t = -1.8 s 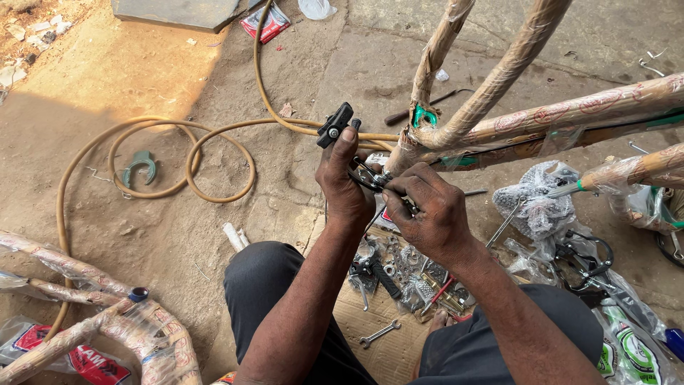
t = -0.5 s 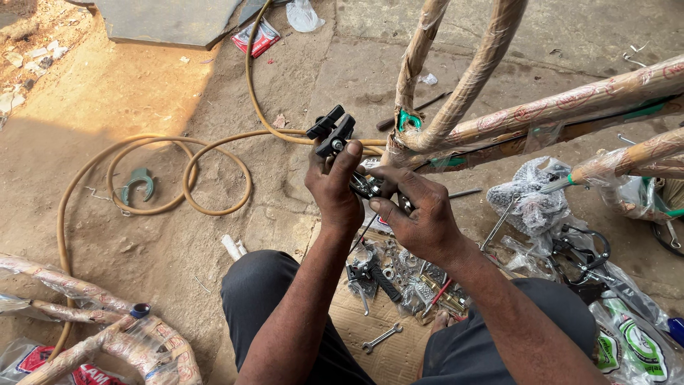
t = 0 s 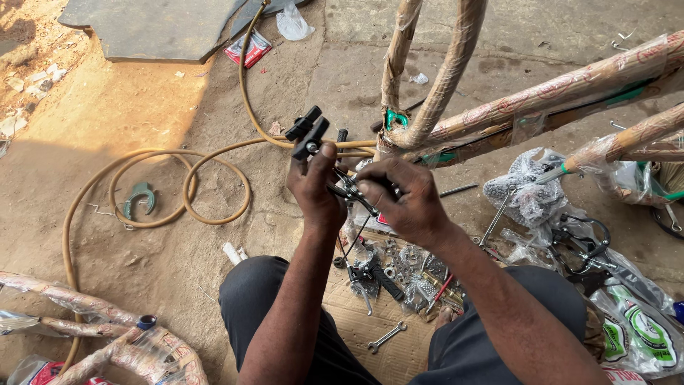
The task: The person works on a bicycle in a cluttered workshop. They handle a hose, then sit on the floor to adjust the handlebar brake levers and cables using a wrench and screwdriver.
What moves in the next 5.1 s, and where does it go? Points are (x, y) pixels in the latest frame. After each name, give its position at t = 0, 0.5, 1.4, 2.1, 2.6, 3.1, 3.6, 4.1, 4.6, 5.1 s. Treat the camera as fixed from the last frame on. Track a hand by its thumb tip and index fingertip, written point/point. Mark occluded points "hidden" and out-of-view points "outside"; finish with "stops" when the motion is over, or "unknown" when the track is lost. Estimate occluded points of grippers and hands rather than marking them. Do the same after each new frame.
black brake caliper: (329, 166) (293, 165) (345, 158) (346, 160) (342, 160) (328, 155) (341, 159) (359, 168) (349, 165) (314, 158)
small silver wrench: (393, 190) hidden hidden hidden hidden (441, 189) (398, 208) (408, 201) (384, 223) (374, 223)
left hand: (327, 149)/(322, 137) (278, 144)/(287, 140) (369, 181)/(344, 129) (371, 182)/(344, 130) (362, 178)/(336, 128) (350, 175)/(321, 122) (362, 184)/(339, 125) (379, 197)/(361, 136) (365, 187)/(351, 134) (337, 176)/(310, 121)
right hand: (367, 189)/(364, 179) (368, 205)/(363, 193) (367, 204)/(362, 199) (364, 200)/(364, 200) (363, 205)/(356, 189) (431, 163)/(430, 153) (405, 212)/(396, 200) (389, 209)/(383, 205) (383, 220)/(378, 228) (381, 222)/(366, 237)

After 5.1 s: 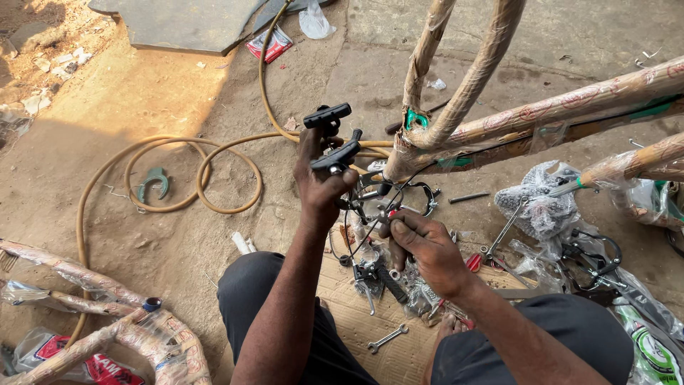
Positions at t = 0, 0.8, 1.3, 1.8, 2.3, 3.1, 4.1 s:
black brake caliper: (335, 153) (384, 168) (382, 162) (358, 155) (385, 166) (362, 163) (374, 159)
small silver wrench: (389, 222) (416, 220) (398, 221) (387, 221) (424, 220) (413, 204) (419, 203)
left hand: (357, 173)/(333, 117) (389, 190)/(396, 145) (384, 176)/(394, 156) (375, 174)/(351, 125) (390, 193)/(384, 142) (388, 188)/(357, 126) (391, 178)/(369, 140)
right hand: (396, 222)/(380, 235) (396, 226)/(392, 220) (395, 221)/(388, 221) (391, 220)/(382, 222) (399, 226)/(395, 220) (397, 220)/(393, 206) (389, 221)/(388, 200)

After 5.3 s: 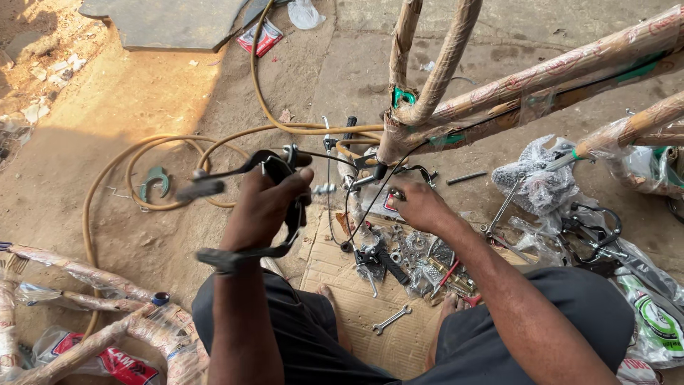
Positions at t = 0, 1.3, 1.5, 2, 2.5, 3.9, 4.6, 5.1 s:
black brake caliper: (273, 198) (354, 179) (365, 187) (358, 181) (358, 178) (339, 141) (357, 109) (356, 118)
small metal nut: (393, 194) (403, 180) (403, 186) (405, 184) (406, 180) (411, 164) (425, 175) hidden
left hand: (308, 171)/(308, 167) (386, 159)/(388, 170) (387, 166)/(384, 178) (387, 158)/(387, 169) (385, 156)/(386, 167) (349, 126)/(364, 132) (372, 105)/(381, 114) (372, 112)/(379, 122)
right hand: (388, 201)/(383, 181) (402, 190)/(403, 179) (402, 195)/(406, 194) (411, 179)/(403, 182) (412, 185)/(410, 178) (411, 165)/(409, 165) (421, 179)/(413, 165) (400, 205)/(391, 204)

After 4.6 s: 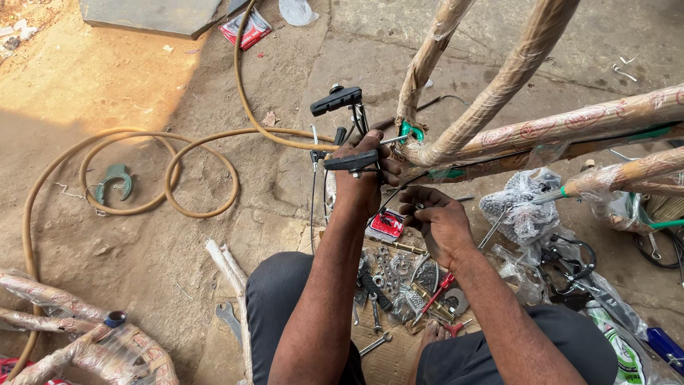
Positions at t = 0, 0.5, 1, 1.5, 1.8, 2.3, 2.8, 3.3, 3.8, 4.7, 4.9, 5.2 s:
black brake caliper: (355, 134) (353, 143) (354, 129) (387, 151) (399, 144) (388, 114) (361, 142) (374, 117) (374, 130) (371, 138) (369, 151) (369, 158)
paper-wrapped bicycle fork: (454, 112) (454, 112) (454, 112) (454, 112) (454, 112) (470, 112) (456, 124) (463, 116) (465, 123) (464, 131) stops
left hand: (373, 131)/(380, 141) (372, 139)/(377, 149) (372, 135)/(377, 141) (394, 128)/(367, 122) (428, 107)/(393, 89) (425, 118)/(411, 120) (409, 149)/(402, 138) (411, 139)/(411, 140) (416, 136)/(411, 129) (421, 137)/(414, 119) (420, 141)/(404, 106) (415, 154)/(394, 90)
right hand: (415, 210)/(408, 194) (388, 229)/(378, 226) (386, 293)/(380, 280) (370, 293)/(382, 293) (358, 299)/(379, 293) (349, 296)/(354, 299) (359, 274)/(351, 268) (420, 226)/(413, 213) (429, 168)/(424, 160) (418, 171)/(413, 171) (416, 175)/(415, 169) (414, 181)/(418, 160)

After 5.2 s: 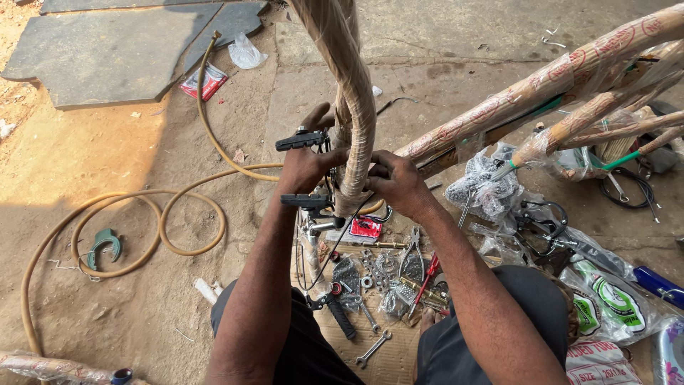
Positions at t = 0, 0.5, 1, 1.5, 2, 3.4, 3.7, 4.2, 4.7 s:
black brake caliper: (314, 169) (321, 185) stops
left hand: (353, 156)/(324, 106) (367, 233)/(366, 234) (629, 308)/(630, 308) outside outside outside outside outside outside
right hand: (361, 180)/(363, 162) (447, 206)/(449, 193) (642, 320)/(636, 301) outside outside outside outside outside outside

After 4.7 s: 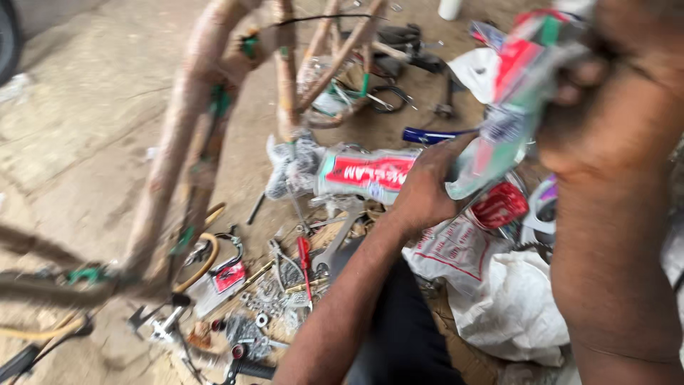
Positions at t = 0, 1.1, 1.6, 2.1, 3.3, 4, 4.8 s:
black brake caliper: (37, 348) (37, 348) outside outside outside outside outside
teal and red mudguard: (497, 134) (258, 42) (223, 50) (212, 90) (99, 149) (102, 168) (105, 192)
left hand: (471, 194)/(467, 140) (278, 110)/(203, 25) (23, 295)/outside outside outside outside outside
right hand: (620, 9)/(608, 69) (251, 96)/(246, 61) (210, 59)/outside (239, 66)/(233, 40) (130, 167)/(112, 143) (124, 155)/(149, 150) (142, 170)/(119, 160)

